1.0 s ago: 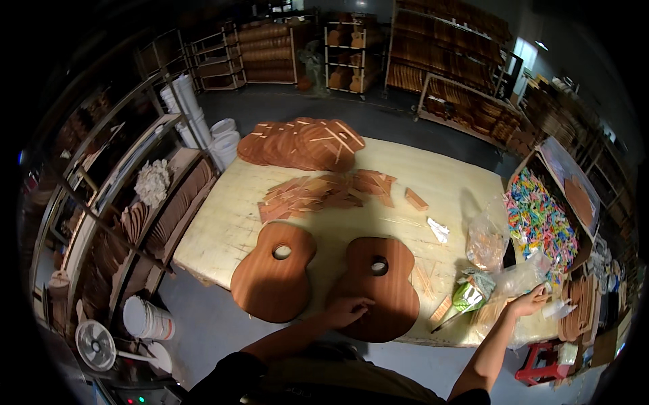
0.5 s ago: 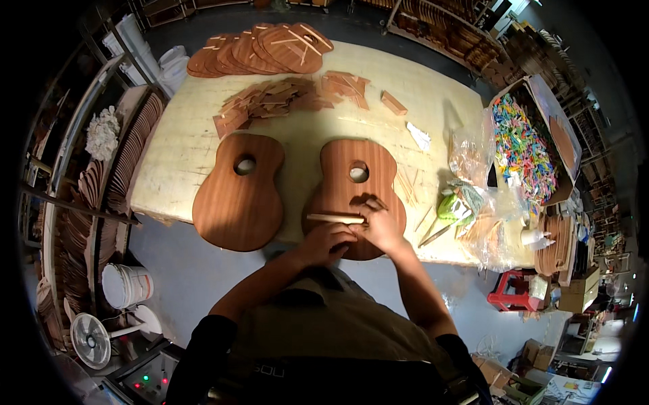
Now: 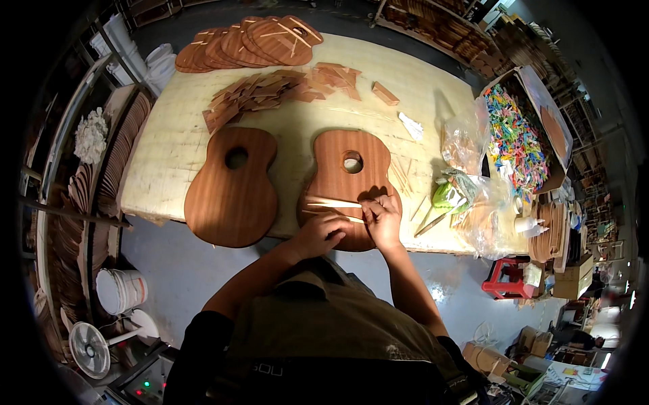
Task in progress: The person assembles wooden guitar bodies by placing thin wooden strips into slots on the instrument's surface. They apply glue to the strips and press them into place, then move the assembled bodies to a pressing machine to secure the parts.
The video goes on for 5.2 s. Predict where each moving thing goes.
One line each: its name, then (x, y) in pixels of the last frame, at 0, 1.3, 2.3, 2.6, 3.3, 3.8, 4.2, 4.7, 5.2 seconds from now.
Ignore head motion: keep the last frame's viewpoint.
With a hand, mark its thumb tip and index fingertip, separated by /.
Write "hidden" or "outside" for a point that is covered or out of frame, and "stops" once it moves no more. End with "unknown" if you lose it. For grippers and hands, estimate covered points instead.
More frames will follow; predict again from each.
bunch of thin pale wooden strips: (336, 206) (339, 205) (352, 219) (356, 218) (353, 219) (358, 220) (357, 219) (355, 217) (353, 201)
single thin pale wooden strip: hidden hidden hidden hidden (492, 217) (382, 186) (362, 216) hidden hidden
glue brush: (432, 224) (432, 224) (432, 224) (432, 224) (432, 224) (432, 224) (432, 224) (458, 227) (463, 217)
left hand: (342, 234)/(350, 226) (337, 226)/(343, 220) (338, 224)/(349, 218) (336, 220)/(348, 215) (334, 221)/(346, 217) (335, 223)/(348, 216) (339, 220)/(350, 213) (339, 217)/(347, 211) (346, 202)/(347, 199)
right hand: (364, 209)/(365, 204) (362, 219)/(364, 213) (364, 219)/(364, 217) (412, 201)/(414, 198) (481, 223)/(481, 224) (406, 215)/(409, 209) (392, 217)/(389, 210) (450, 232)/(454, 227) (471, 225)/(466, 222)

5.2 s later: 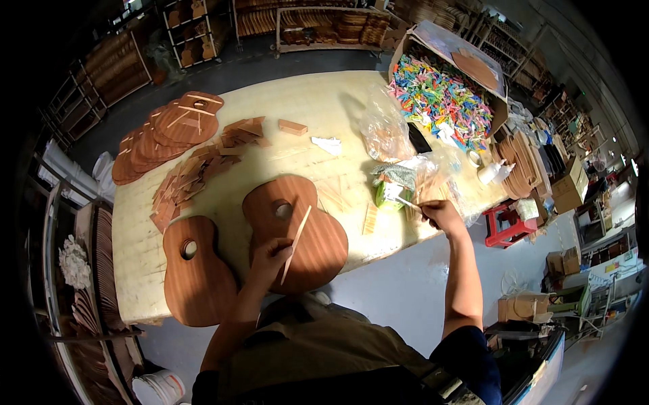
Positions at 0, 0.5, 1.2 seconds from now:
bunch of thin pale wooden strips: (296, 244) (326, 244) (310, 232)
glue brush: (412, 206) (362, 211) (329, 259)
left hand: (289, 247)/(291, 244) (317, 244)/(333, 247) (300, 232)/(316, 232)
right hand: (424, 209)/(419, 208) (374, 233)/(376, 219) (349, 266)/(346, 252)

